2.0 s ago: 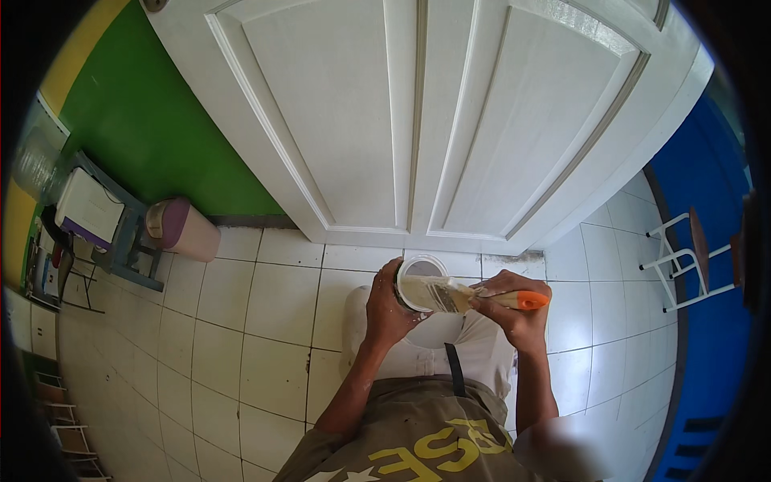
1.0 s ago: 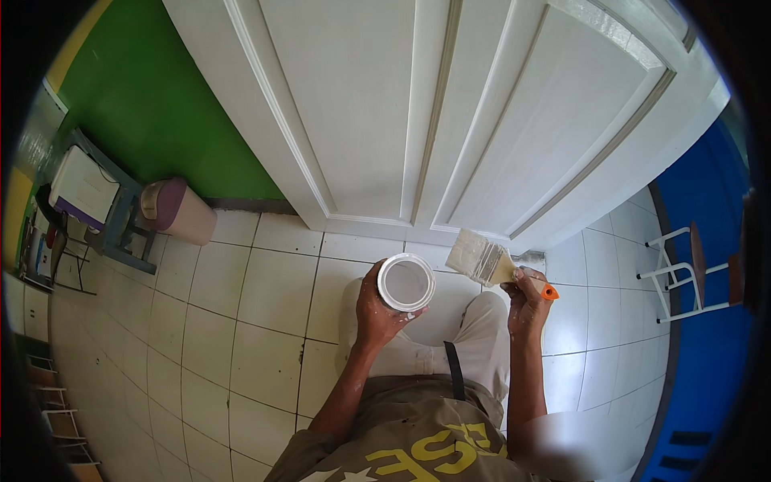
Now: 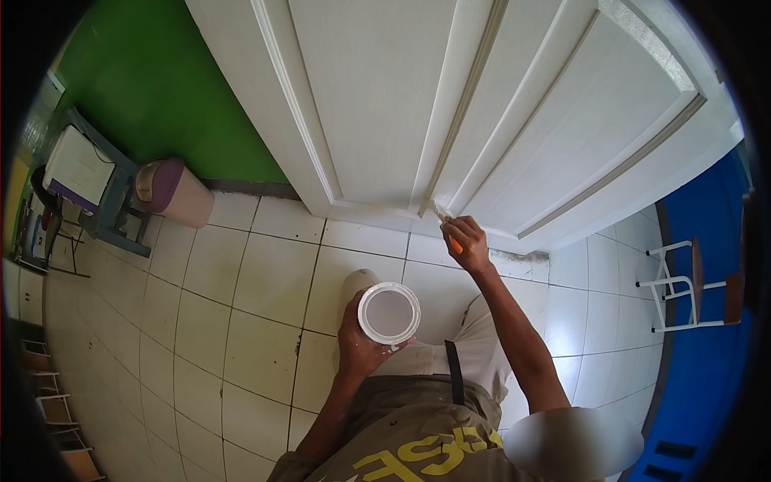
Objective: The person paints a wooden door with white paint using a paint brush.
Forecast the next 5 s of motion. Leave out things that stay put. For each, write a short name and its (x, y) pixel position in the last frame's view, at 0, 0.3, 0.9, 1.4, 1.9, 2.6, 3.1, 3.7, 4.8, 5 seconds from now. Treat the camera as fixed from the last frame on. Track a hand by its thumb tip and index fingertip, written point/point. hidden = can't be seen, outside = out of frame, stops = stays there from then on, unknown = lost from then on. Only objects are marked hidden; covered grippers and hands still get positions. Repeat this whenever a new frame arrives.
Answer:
paint brush with orange-tipped handle: (446, 224) (436, 246) (432, 245) (495, 162) (446, 211) (461, 205) hidden outside hidden (683, 141)
small can of white paint: (389, 315) (394, 314) (401, 319) (403, 318) (402, 319) (408, 314) (422, 313) (428, 299) (462, 276) (477, 274)
left hand: (412, 338)/(372, 291) (415, 339)/(376, 292) (417, 344)/(381, 296) (420, 343)/(384, 295) (423, 345)/(387, 297) (431, 344)/(395, 292) (442, 343)/(410, 290) (449, 333)/(418, 277) (478, 314)/(456, 258) (492, 310)/(471, 253)
right hand: (446, 230)/(445, 227) (438, 249)/(437, 244) (427, 260)/(424, 253) (483, 186)/(483, 186) (448, 220)/(445, 215) (458, 227)/(454, 221) outside outside unknown

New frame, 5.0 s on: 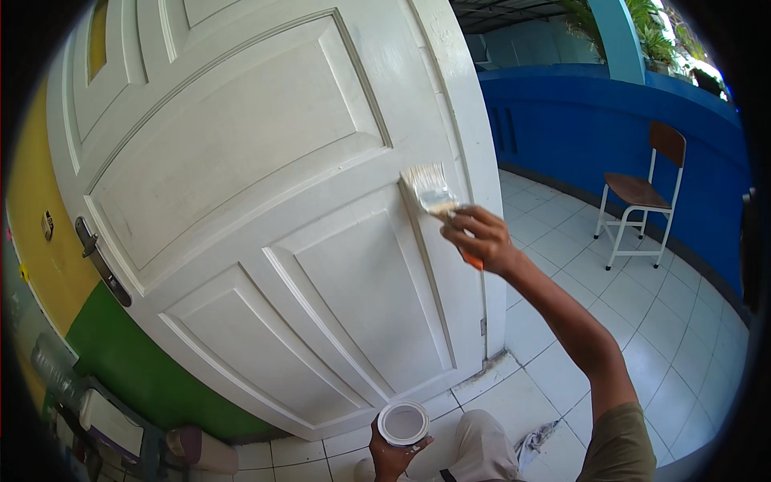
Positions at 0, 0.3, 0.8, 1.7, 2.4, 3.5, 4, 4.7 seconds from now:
paint brush with orange-tipped handle: (443, 211) (468, 298) (433, 207) (461, 289) (531, 388) (350, 466) outside (368, 472)
small can of white paint: (402, 424) (407, 424) (429, 420) (429, 421) (421, 446) (346, 478) outside (367, 481)
left hand: (433, 438)/(390, 414) (436, 438)/(396, 414) (456, 435)/(416, 410) (455, 438)/(422, 413) (443, 462)/(414, 440) outside/(343, 473) outside (383, 479)/(363, 476)
right hand: (445, 233)/(443, 231) (471, 302)/(471, 301) (435, 230)/(440, 231) (465, 310)/(465, 309) (548, 391)/(542, 389) (519, 455)/(520, 436) (498, 445)/(506, 430) (558, 408)/(559, 408)

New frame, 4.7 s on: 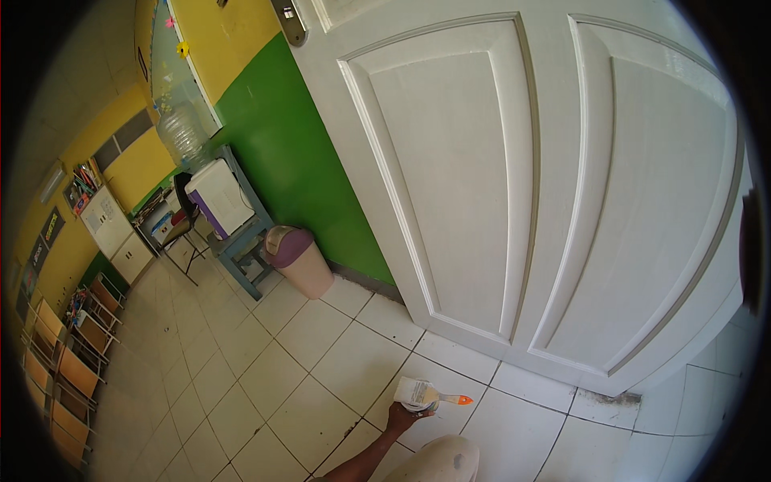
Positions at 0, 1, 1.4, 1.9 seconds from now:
paint brush with orange-tipped handle: (430, 394) (445, 358) (538, 215) (364, 36)
small can of white paint: (419, 401) (409, 374) (418, 353) (411, 365)
left hand: (434, 413)/(421, 394) (422, 395)/(396, 348) (435, 390)/(399, 332) (421, 397)/(408, 351)
right hand: outside (488, 359)/(486, 352) (581, 222)/(573, 220) (369, 35)/(381, 24)

